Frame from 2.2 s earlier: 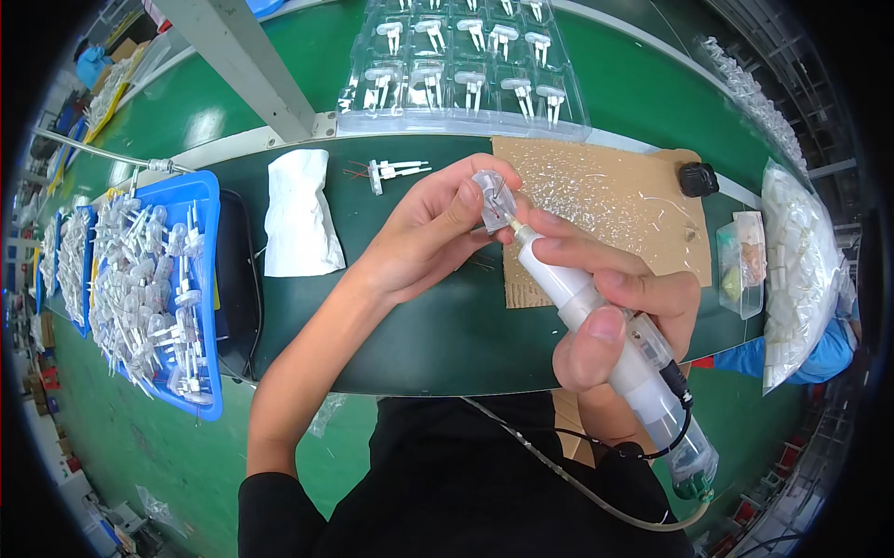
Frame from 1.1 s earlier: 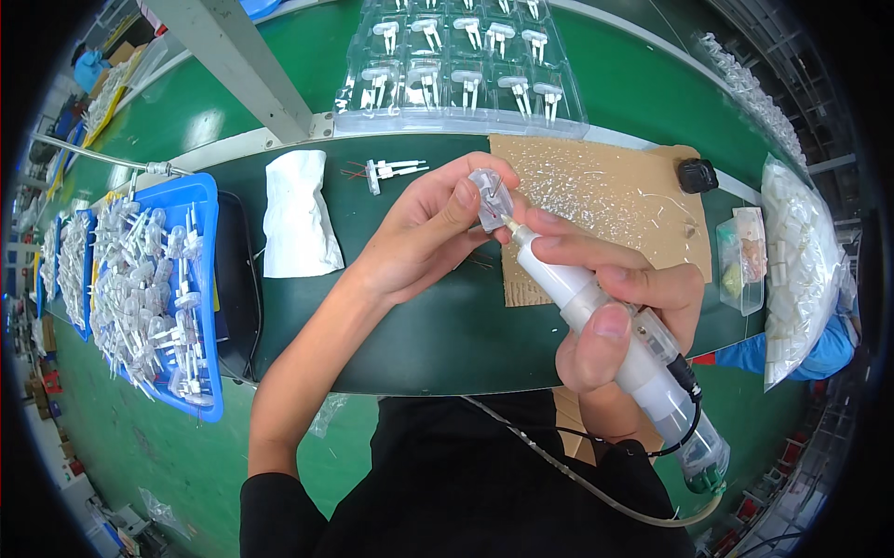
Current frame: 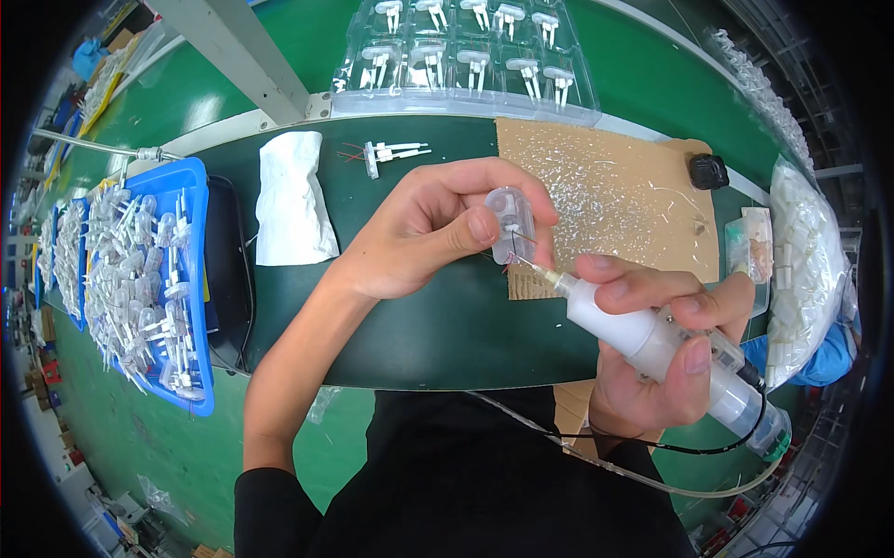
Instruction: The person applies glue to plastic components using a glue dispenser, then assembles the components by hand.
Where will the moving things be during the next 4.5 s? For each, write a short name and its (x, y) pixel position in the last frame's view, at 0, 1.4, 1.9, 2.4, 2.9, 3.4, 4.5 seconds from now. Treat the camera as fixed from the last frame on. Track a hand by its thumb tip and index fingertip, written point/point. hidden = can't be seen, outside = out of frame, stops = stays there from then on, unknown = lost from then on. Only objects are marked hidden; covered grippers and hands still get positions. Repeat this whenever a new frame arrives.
white glue dispenser syringe: (668, 353) (664, 357) (664, 357) (663, 357) (661, 356) (673, 354) (671, 259)
clear plastic component with white prongs: (510, 226) (514, 221) (516, 222) (515, 225) (518, 221) (514, 217) outside
left hand: (497, 221)/(536, 218) (488, 212)/(541, 210) (489, 212)/(542, 211) (490, 219)/(544, 214) (489, 212)/(546, 210) (486, 214)/(540, 205) outside
right hand: (704, 348)/(687, 295) (696, 357)/(691, 307) (694, 357)/(692, 306) (700, 363)/(693, 312) (699, 362)/(692, 311) (727, 379)/(714, 322) (627, 215)/(631, 215)

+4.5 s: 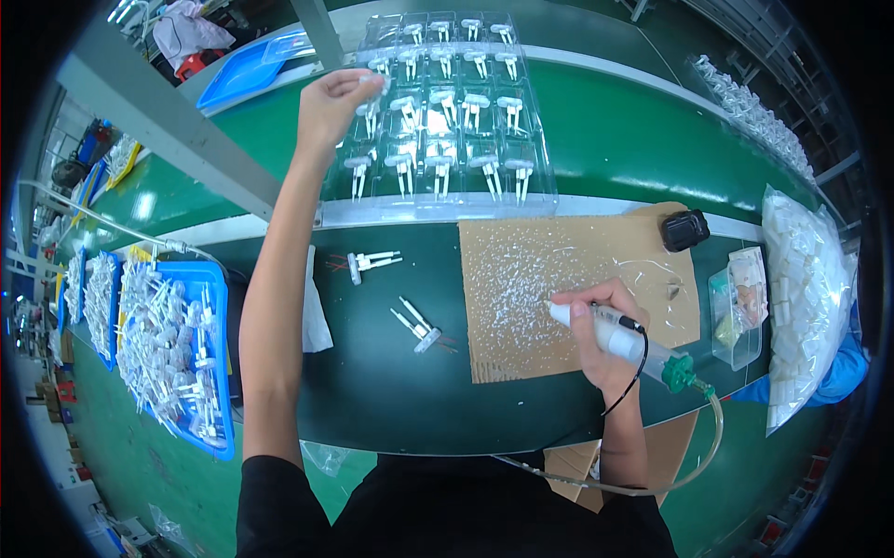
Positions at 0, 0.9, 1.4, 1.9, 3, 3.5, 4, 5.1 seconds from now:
white glue dispenser syringe: (622, 340) (612, 356) (607, 349) (605, 348) (511, 374) (517, 351) (540, 366) (515, 382)
clear plastic component with white prongs: (377, 84) (377, 39) (380, 38) (374, 39) (374, 39) (374, 39) (374, 39) hidden
clear plastic component with white prongs: (360, 265) (360, 265) (360, 265) (358, 264) (442, 299) (453, 306) (437, 301) (457, 318)
left hand: (383, 83)/(375, 80) (379, 24)/(371, 26) (367, 42)/(375, 35) (361, 286)/(350, 252) (446, 315)/(451, 283) (457, 321)/(446, 297) (451, 317)/(443, 299) (449, 339)/(448, 325)
right hand: (576, 304)/(582, 302) (565, 320)/(574, 311) (567, 312)/(571, 311) (561, 310)/(563, 309) (473, 307)/(473, 300) (485, 303)/(483, 300) (500, 301)/(503, 297) (478, 325)/(482, 319)

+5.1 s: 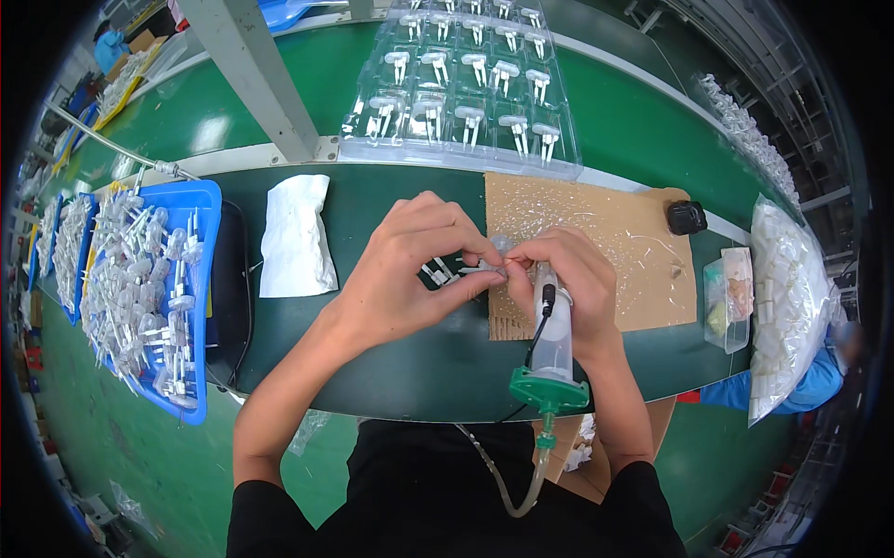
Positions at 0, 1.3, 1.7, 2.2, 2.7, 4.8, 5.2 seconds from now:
white glue dispenser syringe: (553, 328) (658, 259) (635, 246) (600, 360) (590, 365) (594, 370) (641, 268)
clear plastic component with white prongs: (496, 257) (461, 215) (456, 219) (466, 250) (464, 252) (462, 260) (444, 219)
left hand: (485, 279)/(488, 261) (445, 205)/(472, 200) (439, 200)/(471, 200) (449, 240)/(490, 235) (447, 235)/(496, 235) (438, 247)/(497, 241) (429, 190)/(475, 196)
right hand: (515, 267)/(526, 257) (626, 212)/(617, 217) (592, 206)/(596, 217) (607, 349)/(612, 308) (580, 343)/(589, 309) (602, 364)/(607, 317) (613, 220)/(607, 224)

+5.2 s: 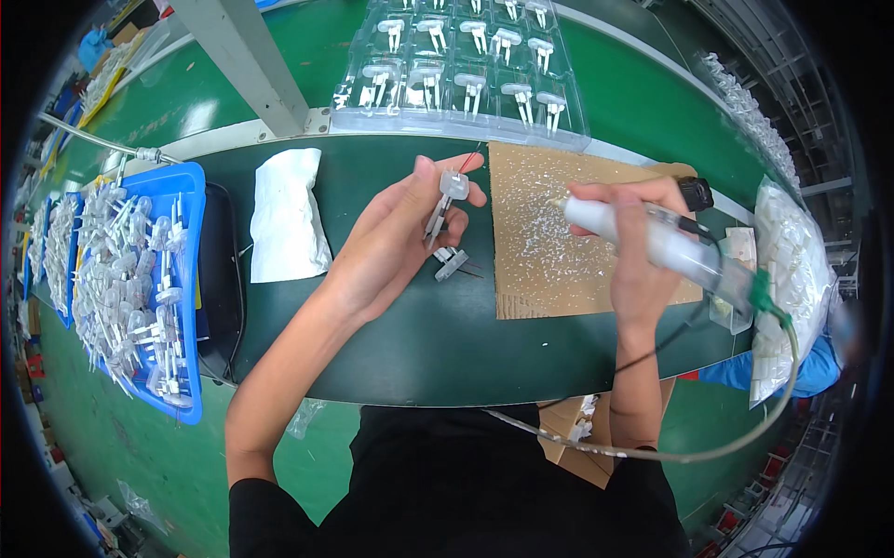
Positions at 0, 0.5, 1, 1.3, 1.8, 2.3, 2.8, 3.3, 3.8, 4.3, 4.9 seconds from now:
white glue dispenser syringe: (664, 247) (652, 251) (628, 374) (606, 392) (601, 394) (604, 398) (603, 400) (601, 399) (607, 398) (608, 398) (630, 382)
clear plastic component with white prongs: (451, 190) (449, 189) (472, 222) (476, 232) (475, 238) (474, 244) (473, 246) (474, 246) (476, 248) (478, 245) (478, 255)
left hand: (434, 158)/(483, 165) (417, 154)/(472, 181) (448, 204)/(513, 194) (450, 230)/(519, 200) (449, 242)/(520, 209) (463, 253)/(524, 211) (465, 257)/(525, 214) (462, 258)/(523, 218) (464, 262)/(524, 217) (465, 251)/(517, 220) (465, 269)/(531, 219)
right hand: (636, 194)/(627, 199) (601, 196)/(602, 203) (640, 372)/(646, 314) (606, 381)/(615, 329) (606, 389)/(615, 336) (610, 398)/(620, 343) (606, 404)/(620, 350) (605, 405)/(620, 348) (613, 403)/(623, 347) (610, 400)/(625, 347) (661, 392)/(648, 343)

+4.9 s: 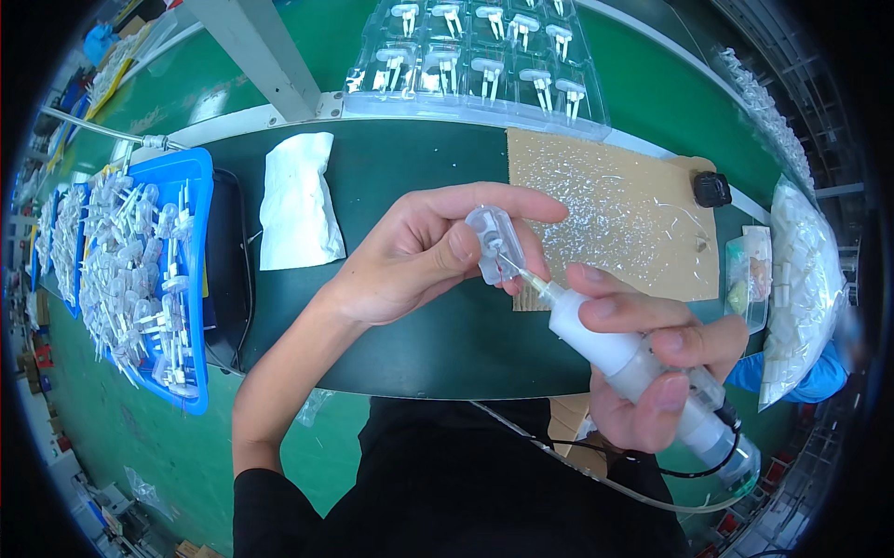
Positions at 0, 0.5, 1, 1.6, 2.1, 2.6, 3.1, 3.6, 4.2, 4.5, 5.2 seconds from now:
white glue dispenser syringe: (650, 379) (668, 395) (666, 402) (665, 406) (661, 401) (664, 405) (662, 404) (689, 402) (665, 247) (660, 265) (659, 270)
clear plastic component with white prongs: (496, 244) (500, 279) (498, 286) (495, 287) (498, 282) (497, 283) (496, 284) (495, 271) (448, 51) outside (413, 53)
left hand: (484, 258)/(550, 208) (484, 289)/(559, 255) (483, 303)/(559, 264) (481, 298)/(557, 265) (492, 293)/(554, 272) (491, 286)/(555, 272) (492, 287)/(551, 271) (476, 272)/(546, 256) (446, 61)/(440, 43) outside (401, 79)/(401, 54)
right hand: (680, 390)/(669, 340) (705, 402)/(688, 351) (706, 408)/(691, 357) (703, 415)/(695, 359) (702, 412)/(690, 360) (704, 414)/(691, 362) (703, 416)/(695, 361) (733, 462)/(735, 394) (616, 215)/(614, 216) (612, 226)/(609, 224) (614, 230)/(610, 228)

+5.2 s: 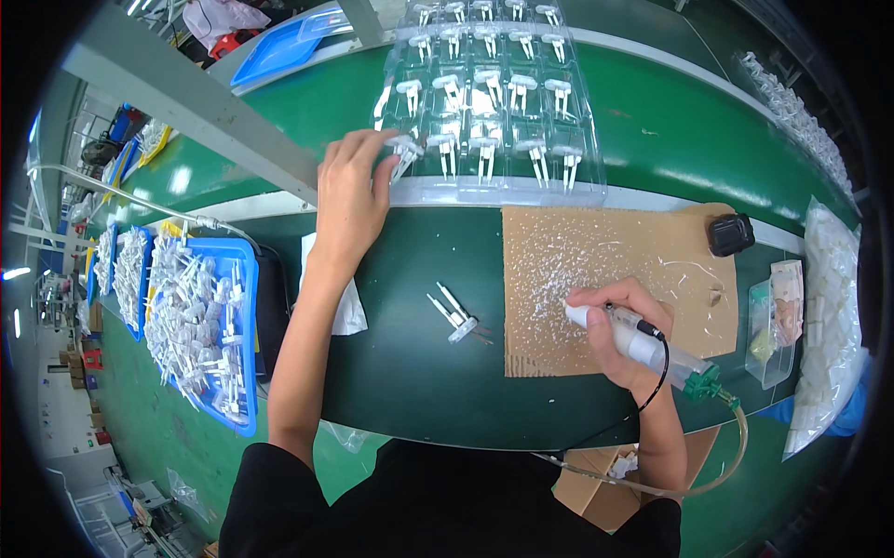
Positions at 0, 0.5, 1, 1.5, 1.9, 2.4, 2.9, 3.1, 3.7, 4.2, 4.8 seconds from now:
white glue dispenser syringe: (640, 345) (641, 343) (599, 378) (591, 381) (595, 373) (625, 389) (641, 325) (636, 382) (564, 431) stops
clear plastic component with white prongs: (461, 326) (468, 309) (502, 315) (509, 324) (499, 315) (501, 309) (471, 272) (479, 286) (476, 319) (473, 323) (468, 329)
left hand: (402, 170)/(399, 147) (468, 343)/(483, 295) (506, 349)/(527, 287) (514, 352)/(526, 299) (521, 350)/(511, 288) (502, 303)/(516, 281) (461, 256)/(494, 253) (467, 269)/(502, 263) (469, 310)/(509, 298) (465, 318)/(506, 300) (460, 324)/(502, 308)
right hand: (594, 306)/(593, 304) (594, 305)/(592, 300) (545, 310)/(558, 292) (541, 311)/(542, 300) (541, 313)/(547, 303) (569, 310)/(580, 297) (589, 286)/(592, 288) (615, 332)/(619, 315) (562, 413)/(575, 378) (560, 420)/(575, 386) (567, 428)/(574, 397)

